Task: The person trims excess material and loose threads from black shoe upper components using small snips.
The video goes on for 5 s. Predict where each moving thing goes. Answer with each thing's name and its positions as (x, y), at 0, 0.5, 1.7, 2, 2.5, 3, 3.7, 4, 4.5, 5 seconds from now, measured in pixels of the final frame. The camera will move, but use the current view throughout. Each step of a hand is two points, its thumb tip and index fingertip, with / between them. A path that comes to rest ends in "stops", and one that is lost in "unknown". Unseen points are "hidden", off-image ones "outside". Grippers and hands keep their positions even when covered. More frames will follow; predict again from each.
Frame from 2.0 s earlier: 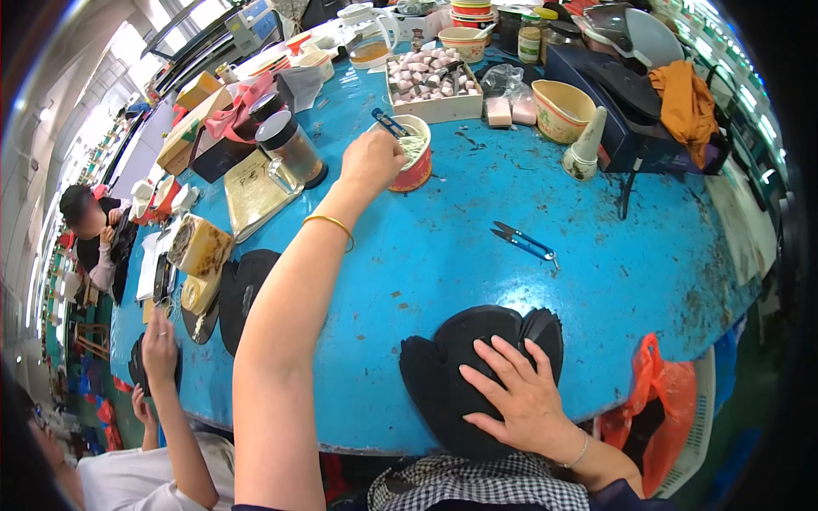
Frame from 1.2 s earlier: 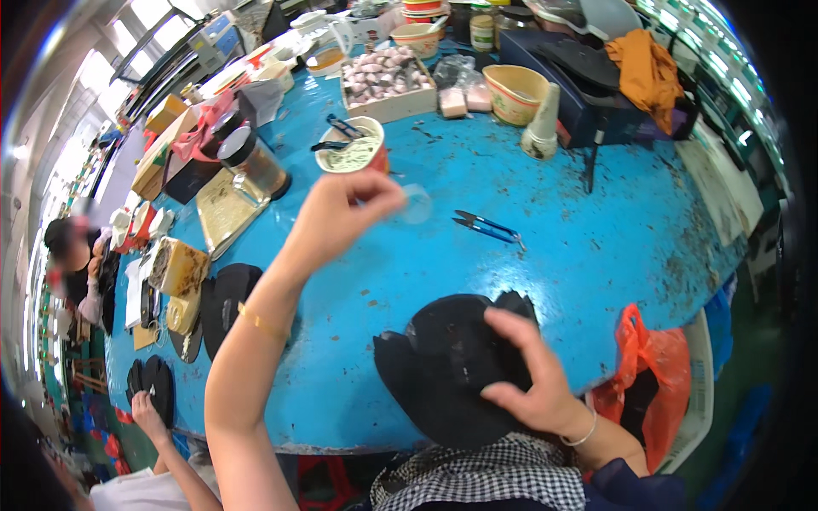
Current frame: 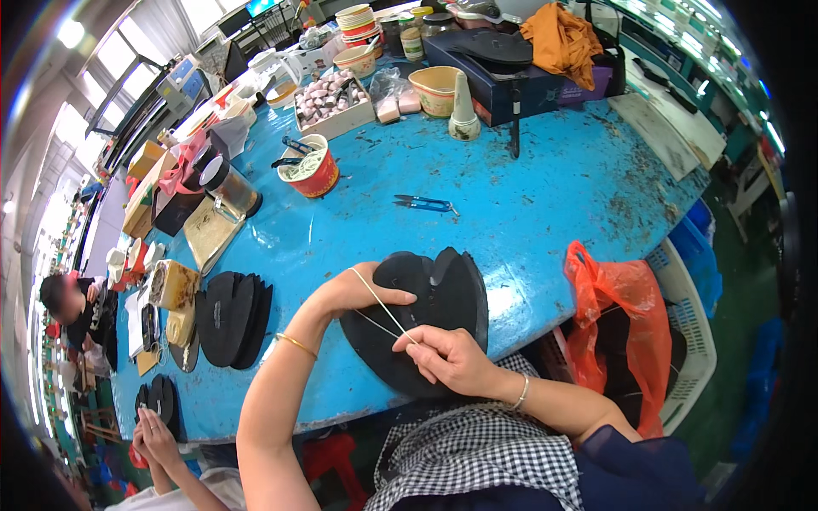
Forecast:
stack of black shoe uppers: (422, 313) (444, 367) (589, 405) (611, 396) (600, 413) (632, 398) hidden hidden hidden hidden
pale rubber band: (381, 309) (457, 315) (616, 425) (631, 408) (625, 423) (649, 395) hidden hidden hidden hidden
red plastic bag: (617, 332) (617, 332) (617, 332) (658, 333) (657, 341) (654, 365) (600, 349) stops
stack of black shoe uppers: (233, 319) (233, 319) (233, 319) (233, 319) (233, 319) (233, 319) (233, 319) (233, 319) (229, 316) (349, 366)
left hand: (412, 299)/(391, 270) (407, 393)/(419, 343) (611, 344)/(622, 307) (597, 328)/(605, 323) (610, 322)/(615, 324) (608, 324)/(616, 322) (265, 377)/(245, 365) (210, 351)/(221, 349) (209, 328)/(218, 320) (297, 382)/(314, 327)
right hand: (410, 346)/(397, 348) (531, 289)/(506, 295) (625, 406)/(610, 352) (633, 407)/(613, 364) (631, 386)/(615, 342) (644, 348)/(647, 306) (447, 373)/(432, 375) (361, 326)/(356, 330) (366, 332)/(358, 333) (396, 347)/(389, 318)

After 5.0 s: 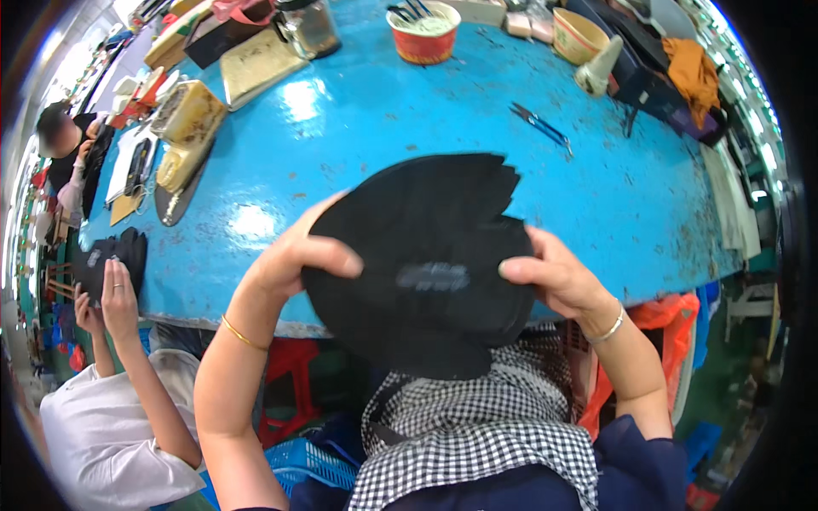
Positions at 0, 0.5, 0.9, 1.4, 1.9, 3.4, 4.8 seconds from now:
stack of black shoe uppers: (422, 268) (528, 252) (553, 258) (553, 258) (524, 247) (514, 266) (514, 266)
black tape strip: hidden (534, 342) (542, 359) (564, 396) (353, 299) (431, 283) (441, 213)
blue thread snips: (541, 125) (541, 125) (541, 125) (541, 125) (541, 125) (550, 297) (495, 305)
left hand: (350, 271)/(388, 201) (501, 231)/(490, 173) (527, 352)/(550, 325) (561, 415)/(557, 412) (331, 227)/(328, 218) (524, 270)/(521, 257) (493, 149)/(492, 151)
right hand: (501, 265)/(480, 227) (573, 348)/(579, 338) (569, 371)/(571, 372) (594, 396)/(595, 398) (574, 204)/(572, 186) (565, 294)/(568, 289) (521, 299)/(514, 275)

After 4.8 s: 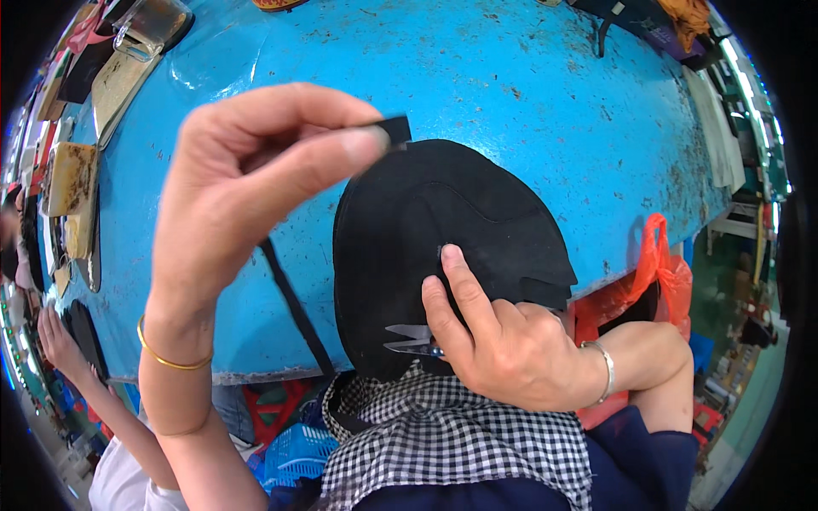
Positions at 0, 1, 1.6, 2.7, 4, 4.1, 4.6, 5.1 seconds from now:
black tape strip: (288, 294) (440, 258) (429, 242) (356, 230) (451, 257) (452, 258) (448, 249) (273, 278)
blue thread snips: (422, 342) (502, 292) (502, 249) hidden (519, 317) (505, 305) (494, 275) (441, 349)
black shoe upper piece: hidden (449, 264) (449, 264) (597, 161) (589, 180) stops
left hand: (358, 143)/(364, 139) (432, 266)/(420, 245) (417, 251)/(418, 234) (446, 264)/(433, 247) (440, 267)/(437, 255) (442, 265)/(438, 252) (431, 256)/(438, 249) (317, 82)/(346, 63)
right hand: (461, 317)/(447, 288) (516, 285)/(517, 280) (499, 265)/(519, 238) (656, 194)/(642, 170) (526, 300)/(530, 296) (518, 290)/(519, 285) (489, 275)/(510, 247) (471, 301)/(468, 280)

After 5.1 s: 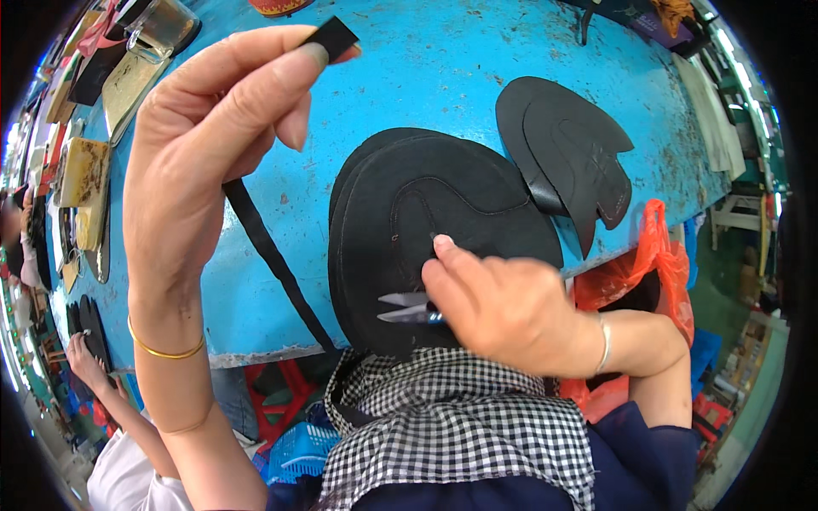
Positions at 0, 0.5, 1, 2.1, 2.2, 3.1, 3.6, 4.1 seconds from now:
black tape strip: (256, 230) (316, 323) (438, 227) (289, 245) (285, 243) (438, 247) (423, 218) (419, 214)
blue thread snips: (419, 310) (663, 160) (489, 283) (420, 316) (420, 314) (538, 265) (476, 259) (458, 225)
left hand: (290, 63)/(319, 51) (447, 274)/(445, 262) (442, 242)/(431, 218) (369, 124)/(380, 119) (363, 109)/(377, 102) (438, 258)/(433, 243) (418, 229)/(415, 215) (409, 225)/(409, 212)
right hand: (457, 276)/(452, 254) (658, 164)/(646, 154) (515, 273)/(521, 270) (460, 296)/(446, 267) (461, 292)/(448, 264) (544, 260)/(544, 247) (496, 248)/(498, 241) (462, 241)/(485, 214)

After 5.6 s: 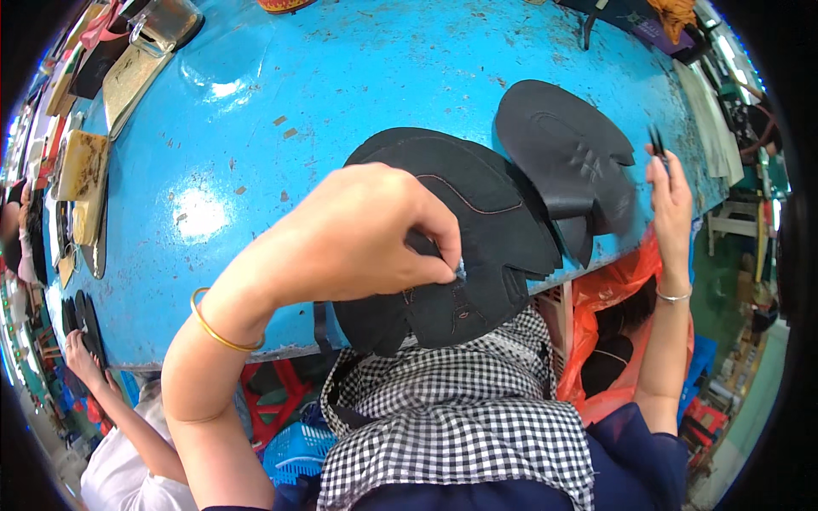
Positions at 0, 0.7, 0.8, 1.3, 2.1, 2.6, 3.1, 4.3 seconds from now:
black tape strip: (424, 244) (428, 220) (428, 217) (425, 217) (421, 217) (303, 265) (362, 208) (416, 232)
blue thread snips: (660, 151) (493, 286) (483, 272) (467, 230) (474, 222) (425, 311) hidden (485, 247)
black shoe upper piece: (445, 240) (445, 240) (445, 240) (445, 240) (445, 240) (445, 240) (592, 143) (569, 145)
left hand: (434, 264)/(438, 253) (428, 230)/(421, 217) (427, 227)/(423, 216) (417, 228)/(420, 213) (413, 232)/(417, 219) (388, 162)/(391, 158) (418, 234)/(410, 223) (409, 239)/(409, 229)
right hand: (655, 160)/(644, 149) (508, 275)/(514, 270) (502, 266)/(507, 261) (469, 243)/(491, 216) (464, 245)/(483, 217) (457, 301)/(457, 270) (637, 161)/(617, 147) (483, 253)/(492, 229)

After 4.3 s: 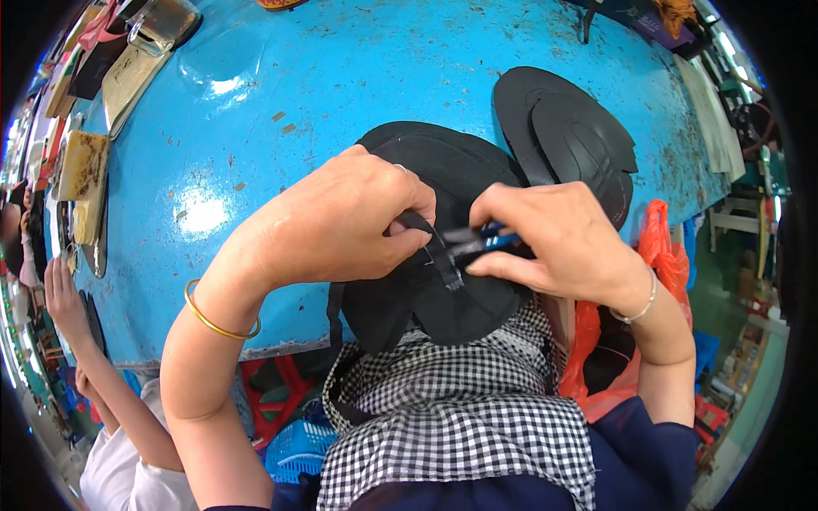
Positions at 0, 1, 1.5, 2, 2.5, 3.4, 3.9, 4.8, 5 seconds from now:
black tape strip: (417, 225) (342, 196) (438, 237) (425, 214) (420, 213) (371, 214) (438, 238) (420, 217) (419, 211)
blue thread snips: (486, 240) hidden hidden (492, 262) (466, 219) hidden hidden (483, 220) (459, 221)
black shoe upper piece: (437, 238) (572, 122) (567, 141) (567, 141) (567, 141) hidden hidden hidden hidden
black shoe upper piece: hidden (442, 238) (442, 238) (442, 238) (442, 238) (601, 141) (575, 140) stops
left hand: (410, 232)/(409, 222) (414, 217)/(405, 207) (440, 254)/(434, 242) (422, 227)/(418, 212) (413, 221)/(410, 207) (407, 233)/(414, 215) (443, 259)/(439, 250) (414, 231)/(413, 217) (416, 225)/(413, 213)
right hand: (484, 247)/(493, 222) (634, 157)/(607, 131) (610, 207)/(606, 193) (505, 259)/(508, 251) (467, 234)/(484, 210) (658, 154)/(634, 127) (602, 206)/(601, 187) (481, 241)/(496, 211) (465, 237)/(483, 210)

